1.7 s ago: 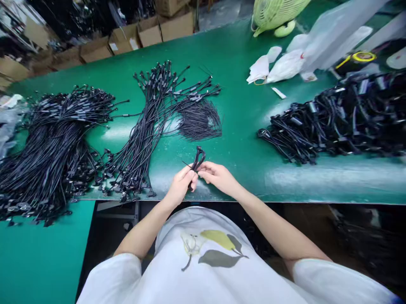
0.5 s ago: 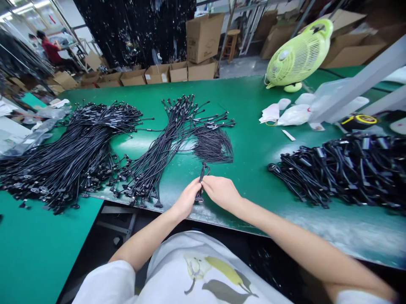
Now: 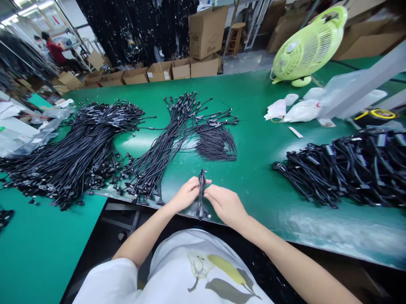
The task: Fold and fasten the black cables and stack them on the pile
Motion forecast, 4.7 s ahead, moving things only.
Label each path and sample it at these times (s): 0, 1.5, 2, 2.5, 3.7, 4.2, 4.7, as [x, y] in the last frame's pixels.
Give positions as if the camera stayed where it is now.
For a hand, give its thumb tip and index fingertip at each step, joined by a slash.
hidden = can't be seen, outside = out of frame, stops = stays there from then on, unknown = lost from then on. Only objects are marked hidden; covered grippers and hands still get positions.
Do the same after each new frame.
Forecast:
black cable: [202, 193] [315, 155] hidden hidden hidden hidden hidden
black cable: hidden hidden hidden hidden [203, 183] [178, 152] [203, 179]
left hand: [201, 185]/[213, 188] [212, 186]/[213, 178] unknown
right hand: [207, 192]/[206, 199] [320, 171]/[317, 160] [358, 168]/[375, 149] [220, 173]/[217, 172] [210, 191]/[215, 192] [234, 182]/[229, 182] [204, 179]/[206, 172]

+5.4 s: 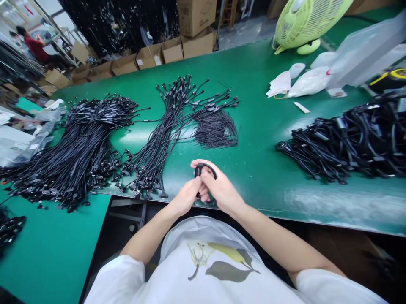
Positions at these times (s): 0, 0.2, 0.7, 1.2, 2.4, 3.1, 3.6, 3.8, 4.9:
black cable: [202, 179] [204, 187] [207, 191] [207, 192] [215, 188] [218, 186] [222, 190] [223, 189] [217, 178]
left hand: [198, 174]/[198, 190] [207, 185]/[203, 198] [213, 210]/[218, 202] [210, 193]/[217, 200] [223, 195]/[223, 194] [220, 187]/[223, 191] [222, 187]/[231, 195] [223, 188]/[232, 194] [214, 181]/[213, 191]
right hand: [199, 170]/[196, 166] [194, 179]/[191, 177] [198, 176]/[194, 188] [201, 171]/[209, 190] [213, 160]/[206, 171] [215, 159]/[214, 173] [219, 161]/[217, 167] [222, 159]/[220, 167] [219, 166]/[218, 164]

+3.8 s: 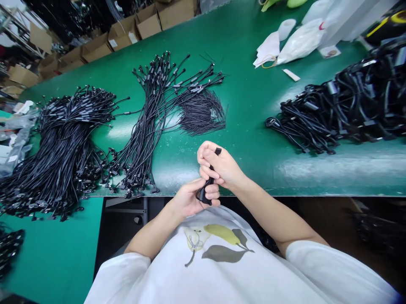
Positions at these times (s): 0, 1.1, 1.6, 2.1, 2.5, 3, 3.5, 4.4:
black cable: [207, 180] [203, 167] [185, 169] [194, 166] [190, 164] [198, 167] [199, 167] [193, 161]
black twist tie: hidden hidden [225, 120] [204, 158] [201, 153] hidden hidden hidden
left hand: [209, 178]/[218, 183] [200, 171]/[201, 181] [187, 170]/[192, 176] [192, 170]/[195, 161] [190, 167]/[194, 160] [195, 172]/[198, 159] [198, 172]/[203, 165] [190, 166]/[192, 158]
right hand: [201, 149]/[202, 157] [205, 154]/[204, 152] [229, 119]/[230, 121] [210, 155]/[208, 152] [207, 152]/[205, 154] [195, 181]/[192, 178] [198, 177]/[197, 174] [196, 164]/[196, 167]

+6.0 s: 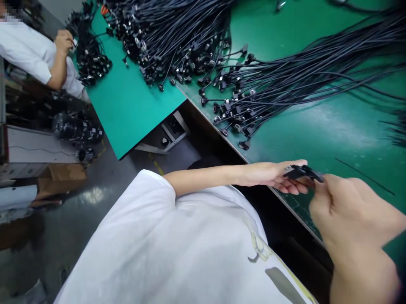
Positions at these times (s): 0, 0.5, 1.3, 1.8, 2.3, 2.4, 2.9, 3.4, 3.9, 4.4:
black cable: [303, 173] [359, 150] outside outside outside outside outside outside outside hidden
black twist tie: [375, 169] [345, 158] hidden hidden hidden hidden hidden hidden hidden hidden
left hand: [303, 164]/[314, 191] [342, 158]/[359, 153] outside outside/[405, 219] outside outside/[404, 141] outside outside outside [369, 198]/[366, 183]
right hand: [322, 182]/[308, 182] [340, 169]/[326, 173] outside outside outside outside outside outside [402, 192]/outside [342, 181]/[386, 167]

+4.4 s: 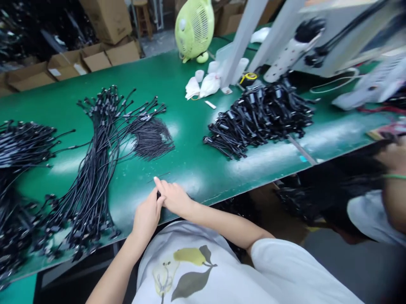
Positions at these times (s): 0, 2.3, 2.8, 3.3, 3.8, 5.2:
black cable: hidden hidden [89, 187] [65, 182] [145, 206] [138, 193]
left hand: [161, 196]/[160, 187] [75, 184]/[74, 182] [87, 202]/[95, 195] outside [132, 223]/[148, 218] [132, 207]/[143, 206]
right hand: [156, 195]/[155, 178] [184, 138]/[182, 135] [104, 188]/[92, 183] [131, 121]/[135, 126] [153, 189]/[155, 181] [136, 193]/[145, 192]

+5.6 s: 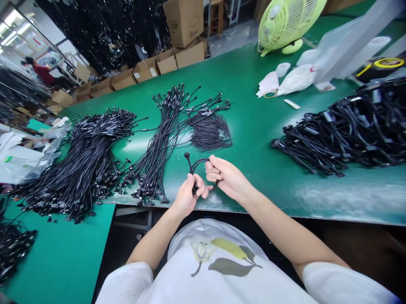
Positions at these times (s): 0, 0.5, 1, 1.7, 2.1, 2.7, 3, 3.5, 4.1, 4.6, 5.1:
black cable: [200, 171] [211, 187] [209, 190] [185, 164] [187, 163] [212, 175] [197, 175] [199, 173] [205, 177] [210, 180] [208, 173]
black twist tie: [213, 168] [213, 168] [213, 168] [213, 168] [213, 168] [217, 170] [219, 170] [197, 177] hidden hidden [209, 174]
left hand: [192, 172]/[201, 187] [216, 190]/[217, 199] [214, 185]/[215, 196] [187, 160]/[190, 165] [190, 160]/[193, 167] [212, 175]/[215, 182] [197, 174]/[199, 181] [200, 177]/[203, 174] [204, 189]/[201, 172] [211, 192]/[213, 174] [199, 176]/[205, 193]
right hand: [209, 156]/[211, 169] [204, 161]/[207, 159] [203, 155]/[201, 162] [195, 183]/[193, 174] [199, 176]/[196, 177] [217, 157]/[213, 158] [222, 167]/[222, 168] [206, 182]/[204, 184] [209, 191]/[207, 193] [210, 182]/[211, 184] [209, 173]/[215, 181]

